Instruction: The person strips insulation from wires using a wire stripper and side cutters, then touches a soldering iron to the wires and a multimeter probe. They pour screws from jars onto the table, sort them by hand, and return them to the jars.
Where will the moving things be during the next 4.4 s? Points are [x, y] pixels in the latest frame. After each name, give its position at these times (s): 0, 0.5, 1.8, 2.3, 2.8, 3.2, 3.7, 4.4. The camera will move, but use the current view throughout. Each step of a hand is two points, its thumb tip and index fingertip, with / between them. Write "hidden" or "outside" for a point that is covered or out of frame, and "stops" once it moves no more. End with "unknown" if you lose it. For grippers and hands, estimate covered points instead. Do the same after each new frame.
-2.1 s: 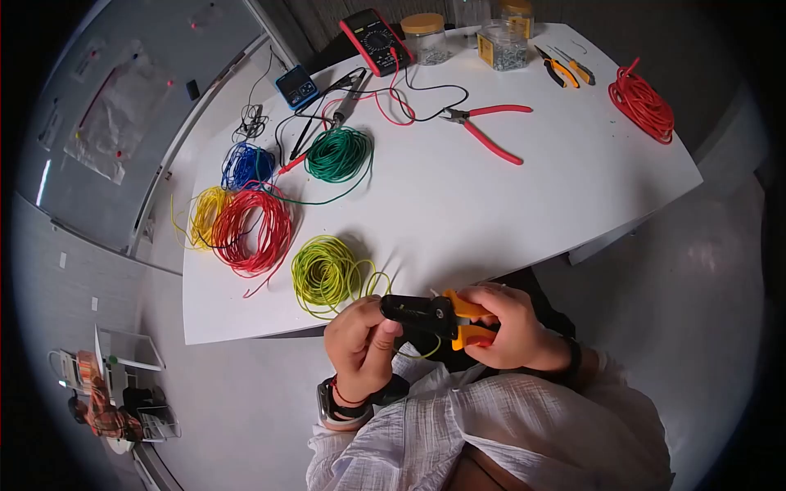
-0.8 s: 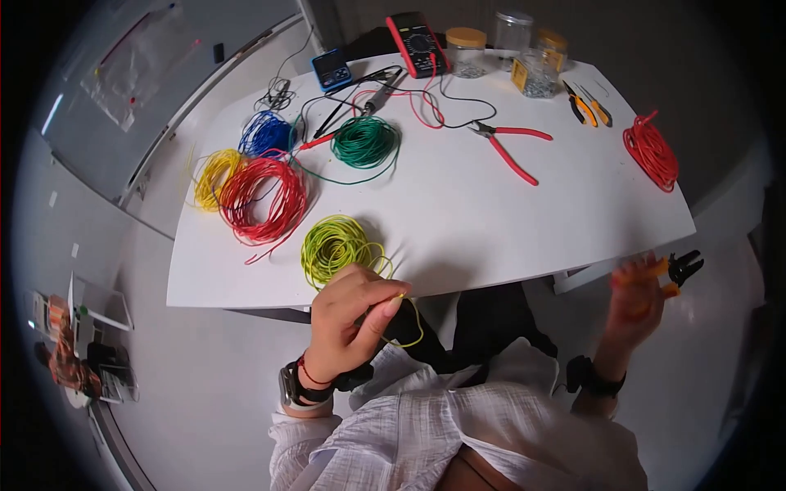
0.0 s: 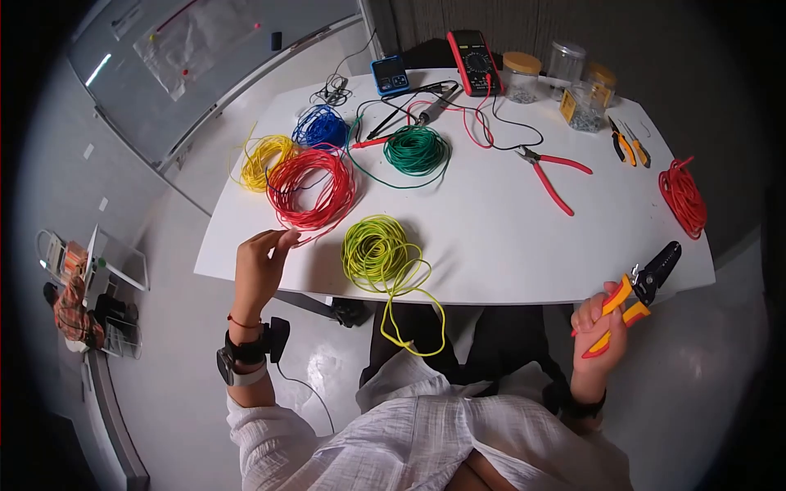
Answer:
orange-handled wire stripper: [637, 292] [592, 283] [499, 283] [473, 282] [471, 286] [471, 288] stops
large coil of thin red wire: [311, 189] [315, 186] [339, 194] [339, 189] [343, 189] stops
left hand: [294, 243]/[292, 236] [303, 252]/[300, 244] [432, 240]/[437, 236] [421, 249]/[427, 246] [424, 254]/[428, 253] [423, 258]/[431, 251] [422, 262]/[428, 258] [422, 267]/[424, 264]
right hand: [619, 310]/[607, 279] [586, 318]/[555, 295] [484, 310]/[489, 276] [468, 312]/[488, 264] [471, 317]/[485, 269] [468, 318]/[486, 270] [470, 319]/[486, 273] [476, 319]/[493, 273]

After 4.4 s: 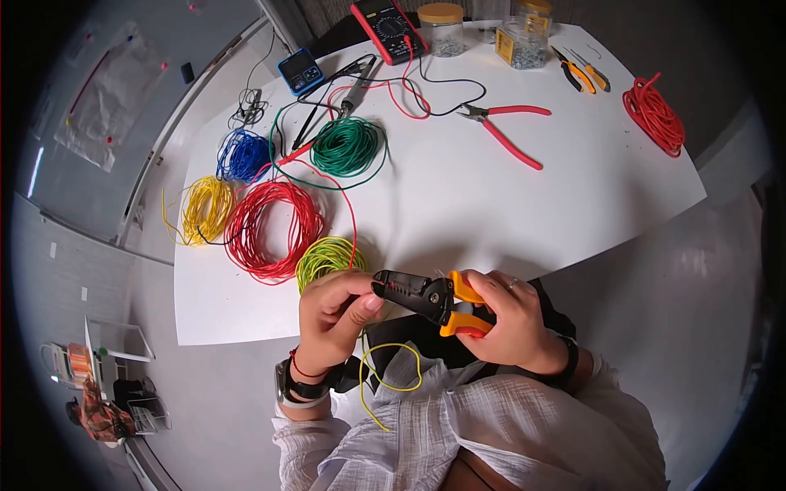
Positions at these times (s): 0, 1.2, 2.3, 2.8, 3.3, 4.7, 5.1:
orange-handled wire stripper: [447, 302] [443, 303] [441, 310] [435, 313] stops
left hand: [379, 300]/[381, 293] [376, 298]/[378, 291] [375, 301]/[382, 297] [366, 288]/[377, 291] [376, 300]/[376, 297] [370, 310]/[372, 314] [369, 308]/[371, 309]
right hand: [461, 324]/[464, 275] [454, 327]/[464, 276] [450, 338]/[449, 290] [461, 359]/[420, 348] [450, 339]/[452, 289] [449, 334]/[456, 286] [447, 351]/[437, 300]

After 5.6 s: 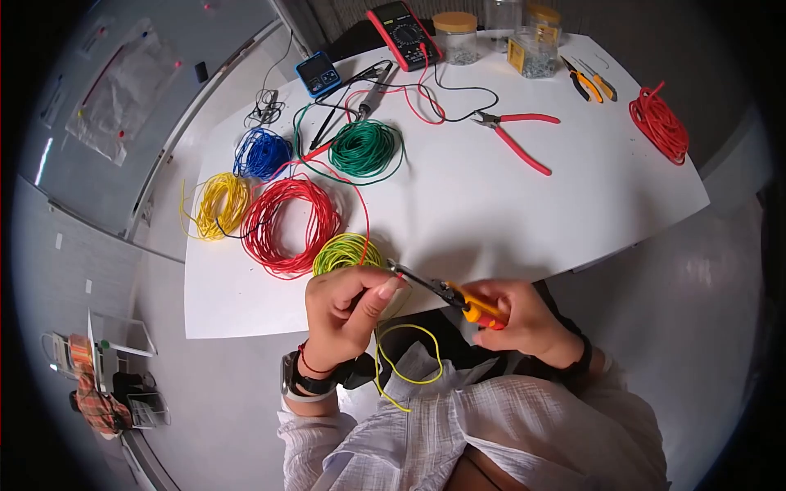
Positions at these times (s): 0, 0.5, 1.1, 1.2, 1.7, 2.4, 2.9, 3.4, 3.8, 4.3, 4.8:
orange-handled wire stripper: [459, 298] [456, 304] [462, 290] [470, 291] [457, 295] [462, 289] [560, 202] [490, 282] [545, 266] [684, 250] [684, 249]
left hand: [394, 284]/[394, 285] [389, 273]/[395, 284] [389, 285]/[393, 284] [393, 291]/[397, 290] [388, 266]/[395, 272] [389, 287]/[398, 278] [343, 283]/[361, 279] [348, 274]/[362, 264] [255, 270]/[258, 249] [271, 287]/[274, 278] [279, 290]/[280, 277]
right hand: [472, 328]/[465, 288] [479, 355]/[444, 327] [472, 331]/[469, 281] [483, 301]/[493, 263] [492, 351]/[446, 325] [475, 309]/[484, 267] [556, 253]/[531, 227] [502, 339]/[463, 304] [553, 327]/[507, 289] [678, 262]/[670, 248] [675, 266]/[664, 244]

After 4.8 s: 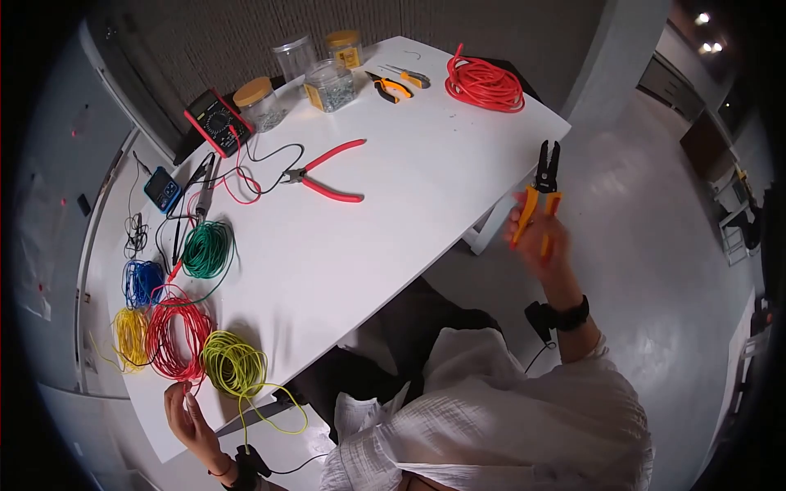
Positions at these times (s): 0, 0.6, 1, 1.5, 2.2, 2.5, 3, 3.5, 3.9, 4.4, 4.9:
orange-handled wire stripper: [544, 191] [520, 210] [544, 197] [448, 261] [310, 298] [294, 326] [291, 339] [292, 345] stops
dark green wire coil: [205, 249] [205, 249] [205, 249] [205, 249] [206, 267] [214, 277] [217, 276] stops
left hand: [186, 395]/[184, 385] [191, 394]/[190, 386] [159, 394]/[151, 380] [139, 291]/[129, 276] [215, 340]/[219, 329] [224, 360]/[227, 346] [241, 369]/[240, 355] [234, 371]/[234, 357] stops
right hand: [540, 214]/[519, 198] [517, 232]/[532, 202] [524, 218]/[525, 196] [450, 297]/[409, 250] [330, 322]/[303, 272] [315, 347]/[285, 301] [316, 355]/[280, 309] [317, 361]/[282, 314] [318, 361]/[285, 316] stops

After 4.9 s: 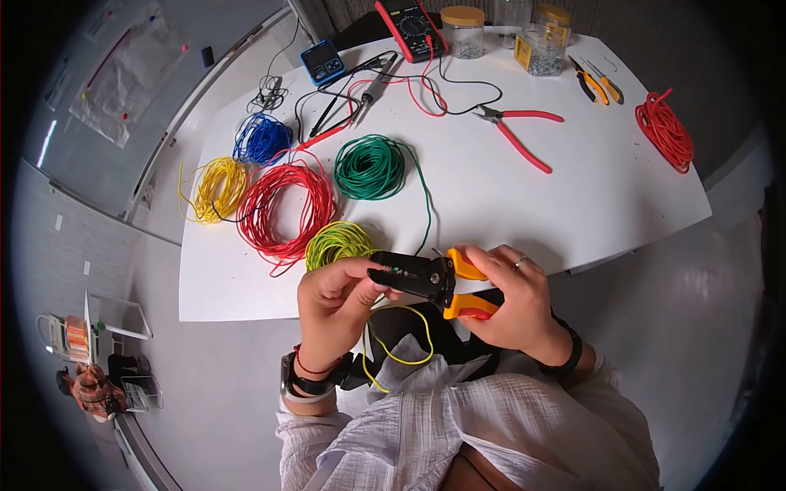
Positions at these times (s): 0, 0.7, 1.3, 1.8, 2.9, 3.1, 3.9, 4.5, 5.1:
orange-handled wire stripper: [448, 281] [450, 284] [450, 285] [450, 286] [573, 212] [568, 220] [330, 188] [251, 228] [255, 228]
yellow wire coil: [220, 190] [220, 190] [220, 190] [220, 190] [220, 190] [220, 190] [214, 197] [205, 208] [206, 208]
left hand: [380, 283]/[386, 270] [382, 284]/[387, 273] [384, 283]/[391, 275] [385, 284]/[392, 273] [244, 304]/[231, 281] [180, 273]/[176, 259] [194, 227]/[196, 215] [199, 248]/[204, 237] [198, 250]/[201, 238]
right hand: [461, 307]/[466, 251] [462, 310]/[468, 254] [461, 311]/[470, 261] [460, 313]/[471, 264] [570, 250]/[524, 217] [557, 254]/[525, 218] [340, 243]/[330, 170] [275, 256]/[249, 196] [281, 256]/[251, 198]

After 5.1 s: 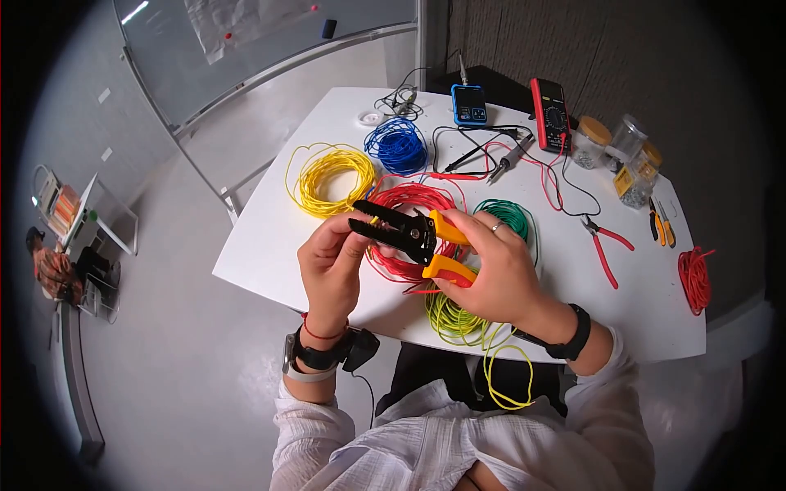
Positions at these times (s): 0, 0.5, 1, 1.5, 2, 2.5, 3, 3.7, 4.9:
orange-handled wire stripper: [430, 242] [429, 243] [429, 245] [427, 248] [427, 250] [428, 250] [429, 250] [428, 252] [446, 224]
right hand: [440, 279]/[448, 213] [442, 278]/[448, 210] [441, 281]/[446, 212] [442, 283]/[444, 216] [438, 288]/[447, 224] [437, 287]/[446, 221] [437, 289]/[448, 226] [443, 286]/[445, 223] [446, 260]/[455, 211]

